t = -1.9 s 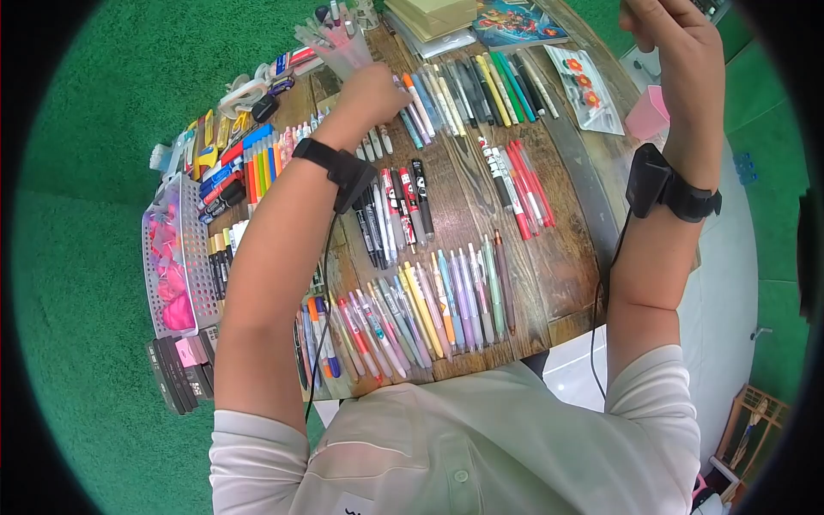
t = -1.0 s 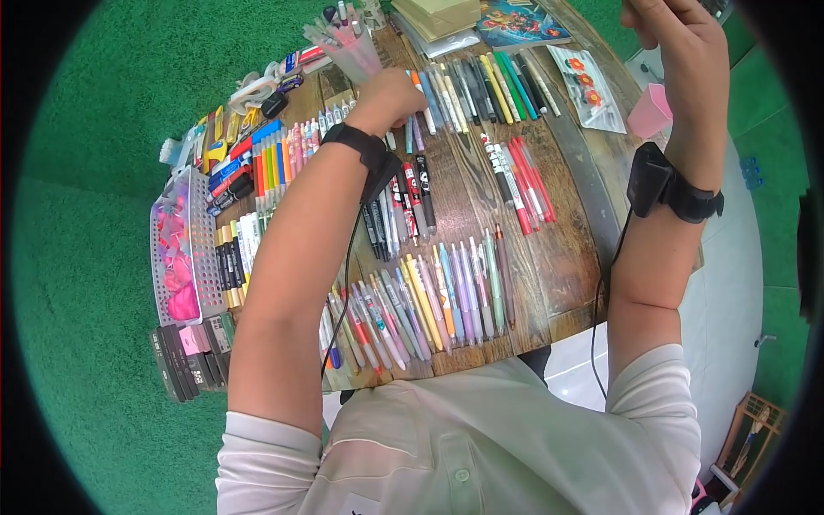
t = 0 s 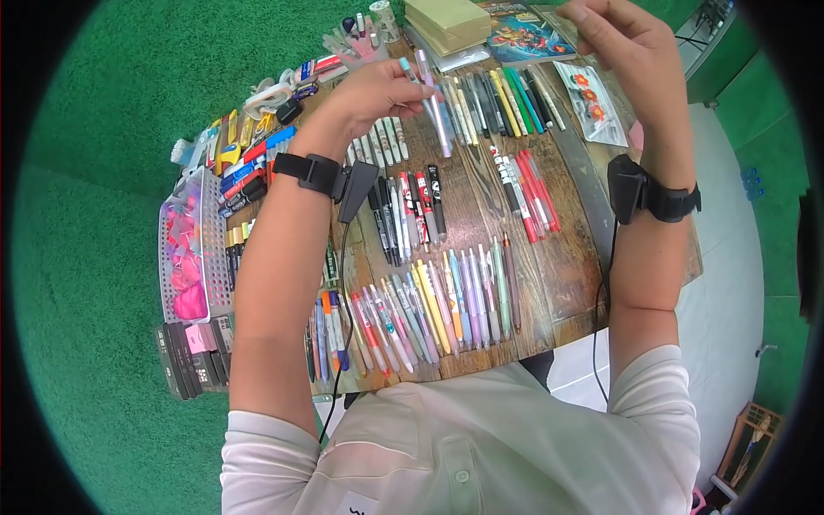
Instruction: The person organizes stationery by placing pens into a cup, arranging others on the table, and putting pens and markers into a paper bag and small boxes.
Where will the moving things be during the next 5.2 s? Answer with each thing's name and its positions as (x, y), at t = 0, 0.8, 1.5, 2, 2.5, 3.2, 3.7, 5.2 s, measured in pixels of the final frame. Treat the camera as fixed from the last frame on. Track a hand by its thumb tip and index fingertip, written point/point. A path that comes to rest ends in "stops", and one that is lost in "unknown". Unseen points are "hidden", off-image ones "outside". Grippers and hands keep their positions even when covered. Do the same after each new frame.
left hand: (431, 87)/(429, 86) (430, 76)/(438, 63) (414, 74)/(405, 41) (401, 71)/(406, 48) (407, 82)/(414, 79) (427, 110)/(416, 115) (423, 115)/(410, 111) (413, 101)/(405, 83)
right hand: (573, 7)/(571, 22) (456, 134)/(473, 131) (440, 136)/(457, 136) (438, 140)/(459, 145) (437, 141)/(462, 145) (499, 38)/(507, 52) outside/(623, 11) outside/(626, 17)

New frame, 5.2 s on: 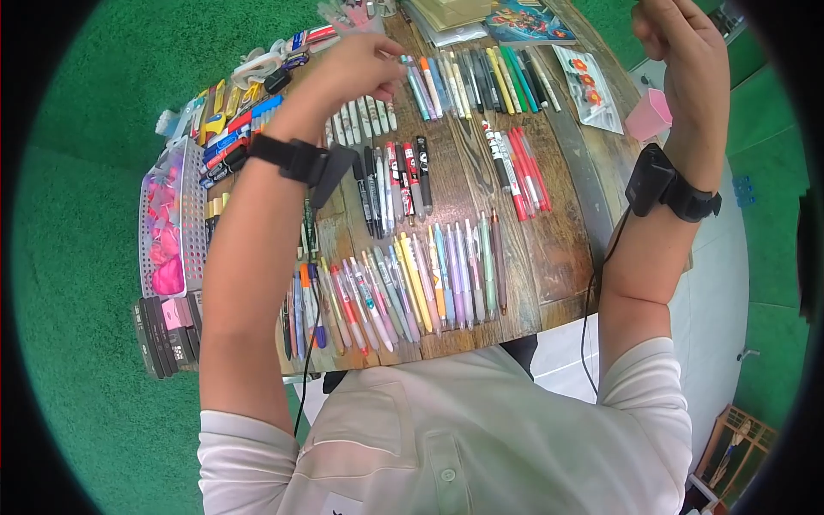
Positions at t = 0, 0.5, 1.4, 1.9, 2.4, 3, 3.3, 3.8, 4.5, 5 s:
left hand: (406, 69)/(399, 52) (145, 161)/(160, 138) (136, 238)/(154, 264) (133, 241)/(151, 270) (136, 237)/(154, 266) (140, 232)/(157, 262) (142, 231)/(157, 261) unknown
right hand: outside outside (625, 73)/(613, 78) (609, 71)/(599, 84) (616, 78)/(607, 85) (611, 71)/(601, 81) (612, 73)/(602, 84) (606, 73)/(597, 85) stops

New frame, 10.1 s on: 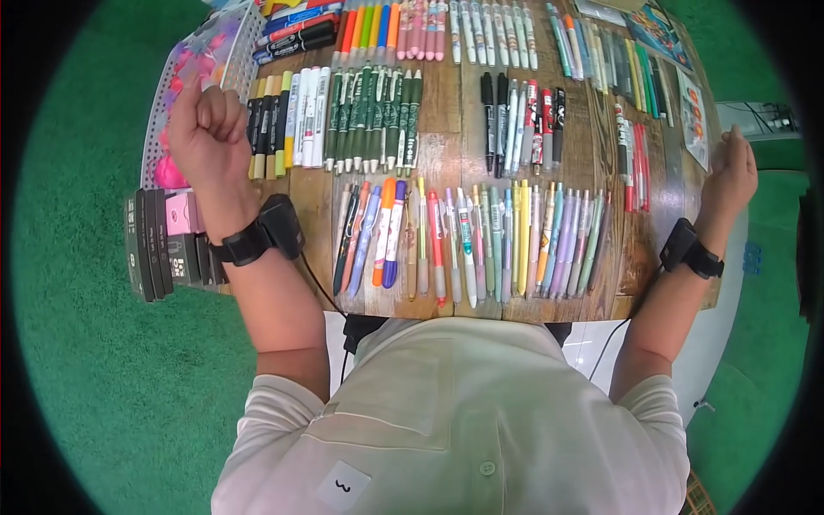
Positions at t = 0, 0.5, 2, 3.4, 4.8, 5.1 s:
right hand: (736, 131)/(725, 126) (734, 131)/(726, 127) (732, 128)/(723, 130) (726, 141)/(731, 125) (739, 131)/(728, 132) (763, 156)/(752, 155)

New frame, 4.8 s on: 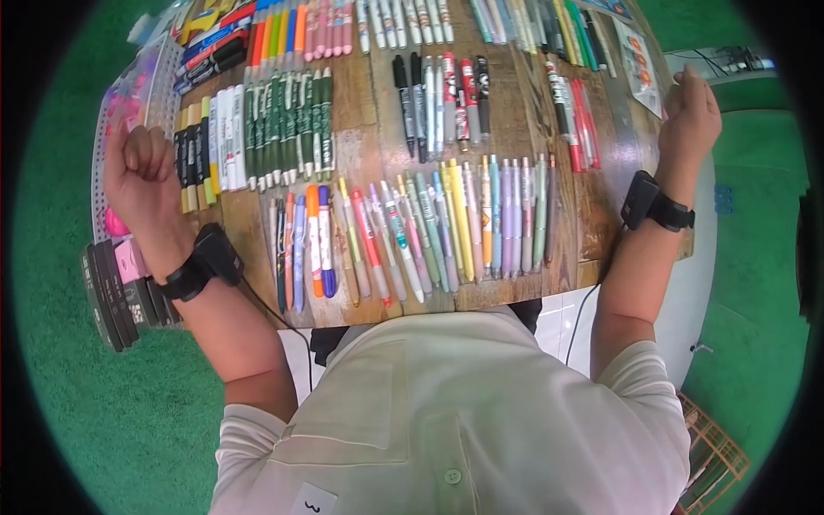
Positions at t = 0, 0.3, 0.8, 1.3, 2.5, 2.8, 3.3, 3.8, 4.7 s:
pink plastic cup: hidden (680, 110) (680, 110) (686, 112) outside outside outside stops
left hand: (119, 123)/(127, 169) (116, 123)/(125, 168) (124, 108)/(134, 154) (128, 74)/(137, 134) outside outside outside (121, 37)/(132, 33) unknown
right hand: (690, 68)/(677, 71) (721, 91)/(708, 92) (756, 156)/(755, 158) (693, 102)/(716, 112) outside outside outside unknown

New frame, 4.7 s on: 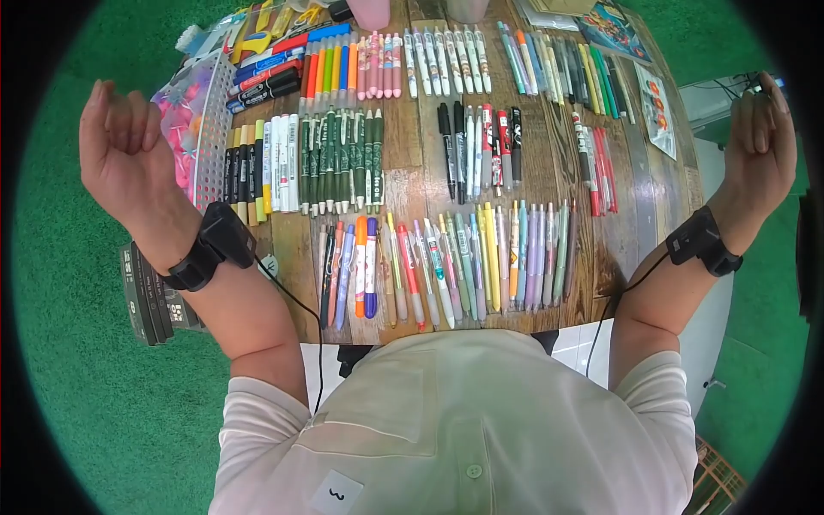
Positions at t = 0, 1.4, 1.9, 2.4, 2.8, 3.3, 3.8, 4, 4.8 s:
left hand: (96, 97)/(111, 85) (116, 79)/(136, 64) (118, 81)/(138, 61) (119, 80)/(141, 61) (118, 79)/(140, 60) (122, 78)/(146, 59) (125, 77)/(152, 58) (131, 75)/(161, 60) (142, 73)/(181, 46)

